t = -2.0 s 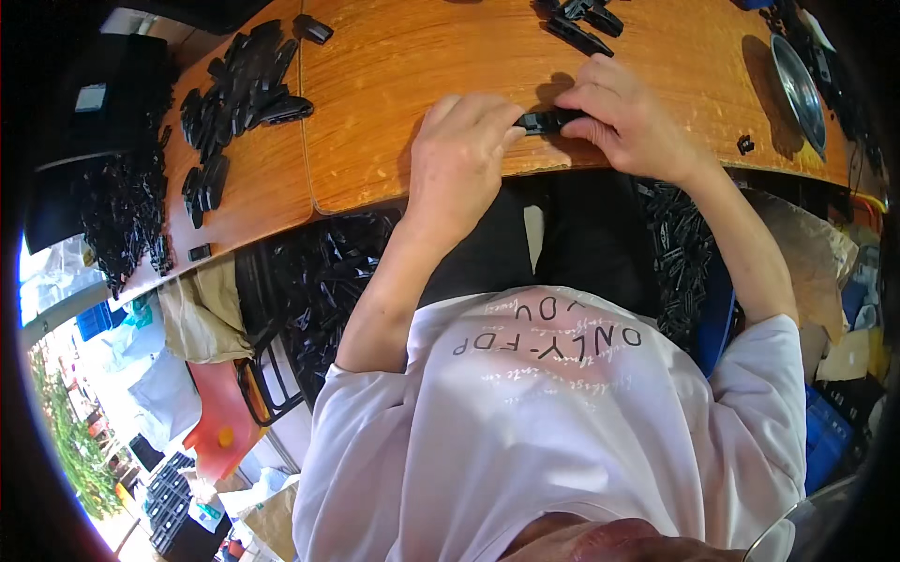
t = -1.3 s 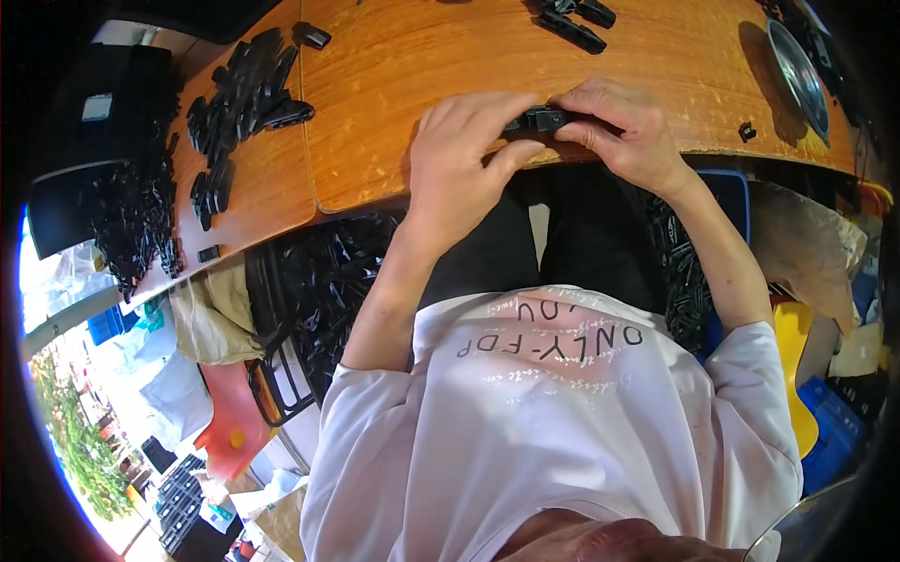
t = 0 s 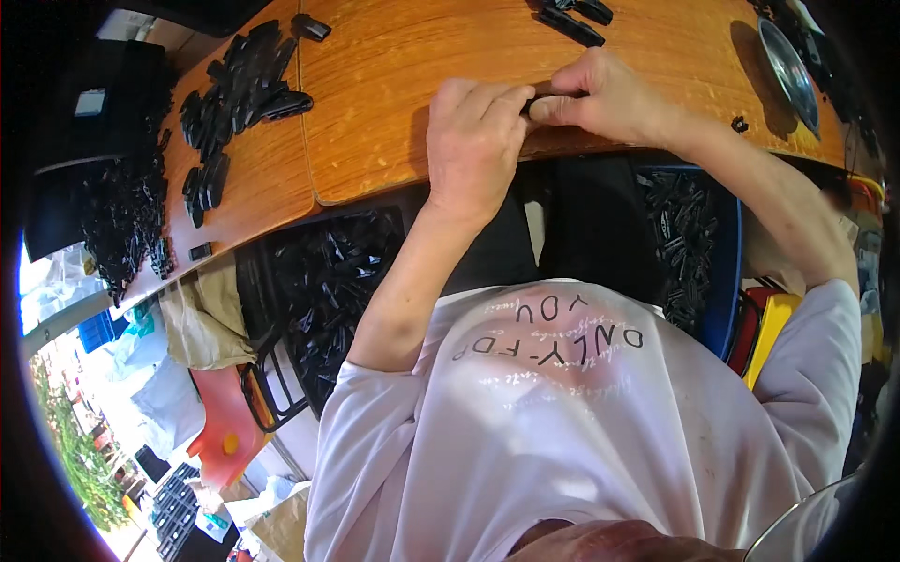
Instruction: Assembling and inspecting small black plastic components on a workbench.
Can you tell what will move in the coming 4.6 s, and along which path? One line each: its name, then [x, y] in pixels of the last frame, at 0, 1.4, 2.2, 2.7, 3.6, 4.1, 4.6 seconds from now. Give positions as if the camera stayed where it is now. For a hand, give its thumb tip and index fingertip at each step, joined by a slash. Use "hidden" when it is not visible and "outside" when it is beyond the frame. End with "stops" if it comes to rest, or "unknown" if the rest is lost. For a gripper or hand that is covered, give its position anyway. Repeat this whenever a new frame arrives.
long black plastic clip base: [527, 107] [499, 111] stops
rectangular black plastic piece with a hole: [554, 97] [597, 167] [593, 216] [592, 220] [589, 226] stops
left hand: [517, 116]/[526, 92] [580, 172]/[578, 141] [574, 206]/[576, 185] [585, 213]/[582, 199] [581, 216]/[576, 215] [586, 232]/[581, 233] [582, 233]/[581, 215]
right hand: [536, 108]/[569, 106] [612, 181]/[596, 206] [610, 227]/[600, 255] [592, 238]/[591, 252] [594, 240]/[598, 219] [602, 249]/[611, 239] [594, 245]/[596, 226]

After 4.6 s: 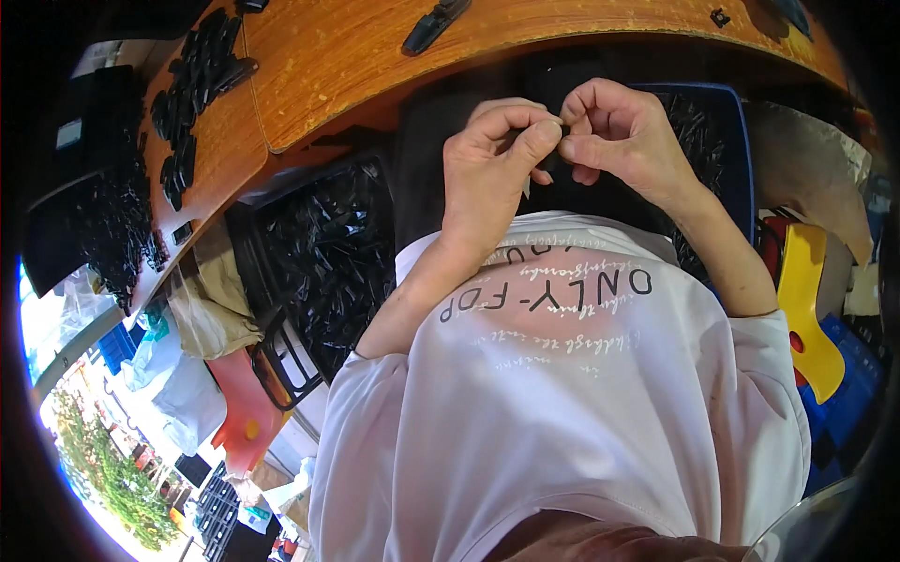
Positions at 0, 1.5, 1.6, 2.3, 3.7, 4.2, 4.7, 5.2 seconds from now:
rectangular black plastic piece with a hole: [564, 129] [558, 123] [559, 123] [546, 121] [558, 133] [554, 153] [559, 147] [557, 156]
left hand: [550, 132]/[547, 116] [548, 148]/[546, 110] [548, 149]/[546, 111] [533, 135]/[532, 107] [548, 141]/[545, 125] [545, 152]/[547, 142] stops
right hand: [566, 144]/[566, 124] [564, 127]/[562, 129] [563, 129]/[561, 130] [560, 128]/[543, 122] [576, 139]/[563, 136] [567, 158]/[564, 162] [574, 143]/[569, 152] [569, 151]/[563, 156]

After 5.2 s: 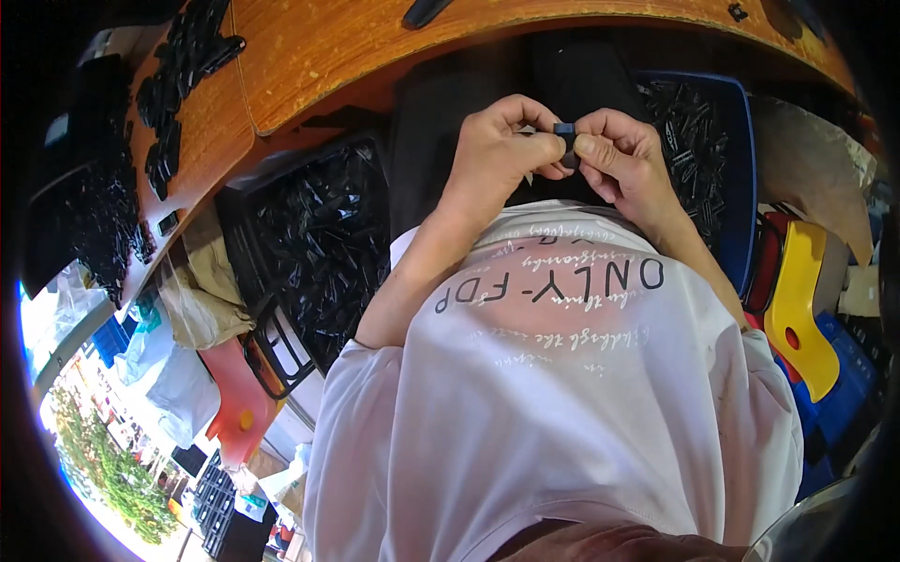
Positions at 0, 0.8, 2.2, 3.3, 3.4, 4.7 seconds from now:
rectangular black plastic piece with a hole: [565, 142] [571, 132] [517, 40] [528, 38] [527, 39] [569, 87]
left hand: [557, 142]/[557, 127] [554, 147]/[559, 102] [534, 71]/[509, 9] [523, 58]/[516, 5] [523, 58]/[516, 6] [568, 116]/[558, 76]
right hand: [579, 137]/[571, 142] [586, 125]/[574, 136] outside outside outside [596, 101]/[593, 95]

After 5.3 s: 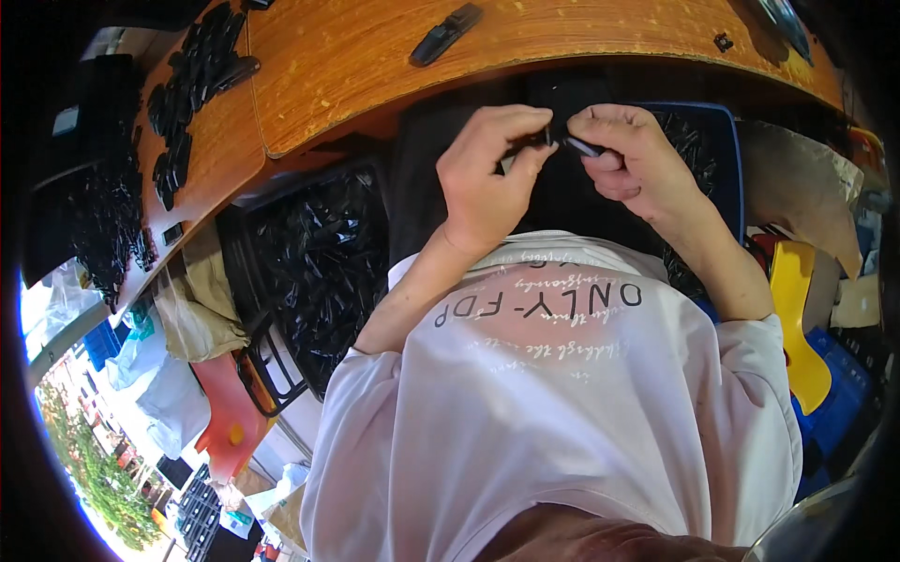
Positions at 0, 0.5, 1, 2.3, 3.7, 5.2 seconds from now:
rectangular black plastic piece with a hole: [534, 139] [561, 133] [573, 151] hidden [559, 183] [540, 160]
small black plastic lever piece: [582, 146] [602, 142] [591, 142] [601, 196] [588, 180] [560, 154]
left hand: [545, 140]/[539, 118] [557, 152]/[554, 108] [557, 150]/[572, 129] [559, 196]/[585, 172] [538, 179]/[562, 165] [549, 183]/[544, 149]
right hand: [574, 122]/[575, 137] [607, 122]/[599, 135] [596, 143]/[599, 145] [594, 172]/[602, 184] [596, 192]/[588, 167] [565, 162]/[567, 154]

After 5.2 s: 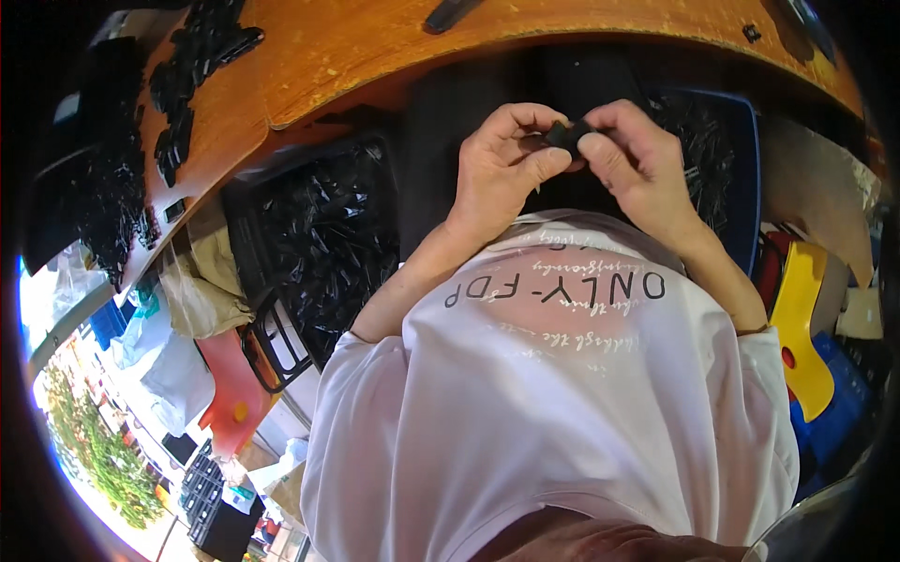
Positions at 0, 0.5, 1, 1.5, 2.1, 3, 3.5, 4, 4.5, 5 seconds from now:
rectangular black plastic piece with a hole: [560, 138] [554, 133] [540, 128] [559, 144] [559, 150] [559, 144] [549, 163] [550, 143] [550, 150] [529, 126]
small black plastic lever piece: [581, 132] outside hidden hidden [578, 149] [579, 149] [591, 133] [604, 117] [595, 140] outside
left hand: [568, 162]/[564, 126] [556, 153]/[532, 112] [546, 148]/[521, 109] [553, 159]/[553, 125] [561, 168]/[553, 133] [561, 168]/[563, 135] [553, 177]/[554, 151] [548, 166]/[545, 112] [548, 168]/[543, 121] [523, 145]/[512, 100]
right hand: [586, 141]/[588, 133] [629, 8]/outside [606, 54]/[597, 31] [600, 146]/[573, 121] [583, 162]/[582, 147] [574, 167]/[566, 146] [576, 197]/[557, 168] [613, 117]/[597, 115] [605, 148]/[592, 139] [623, 1]/outside

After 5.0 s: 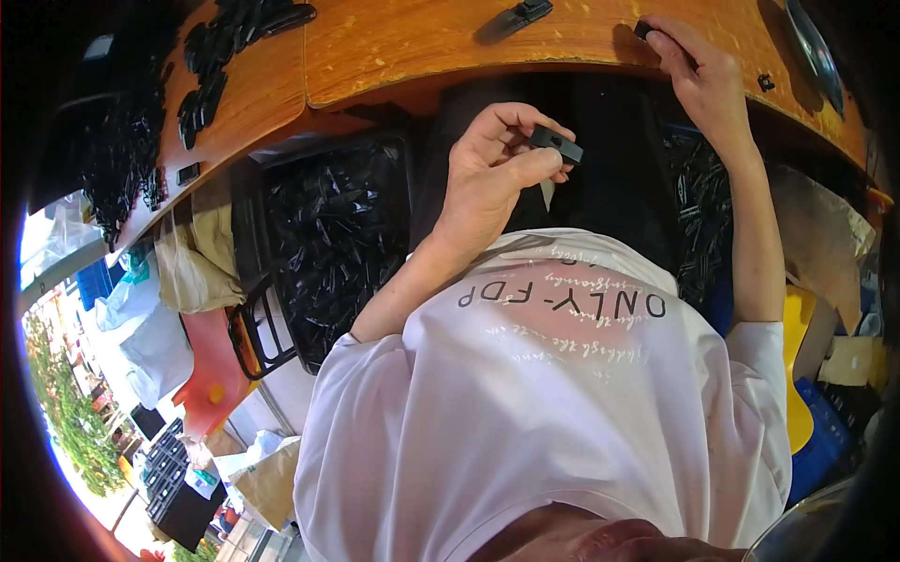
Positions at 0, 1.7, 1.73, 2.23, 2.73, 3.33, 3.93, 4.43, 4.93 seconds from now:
rectangular black plastic piece with a hole: [557, 143] [551, 145] [551, 143] [556, 128] [554, 129] [563, 132] [603, 126] [617, 144] [606, 147]
small black plastic lever piece: [645, 31] [566, 150] [567, 148] [595, 128] [603, 134] [600, 127] [619, 126] [629, 145] hidden
left hand: [549, 160]/[544, 118] [556, 164]/[567, 134] [553, 165]/[561, 130] [554, 148]/[548, 105] [553, 148]/[537, 107] [562, 157]/[552, 111] [593, 131]/[618, 63] [595, 147]/[609, 130] [592, 161]/[612, 147]
right hand: [654, 41]/[650, 21] [582, 173]/[572, 153] [578, 166]/[572, 149] [606, 119]/[591, 119] [615, 137]/[605, 131] [592, 143]/[576, 126] [636, 122]/[591, 109] [648, 134]/[604, 119] [636, 144]/[605, 129]

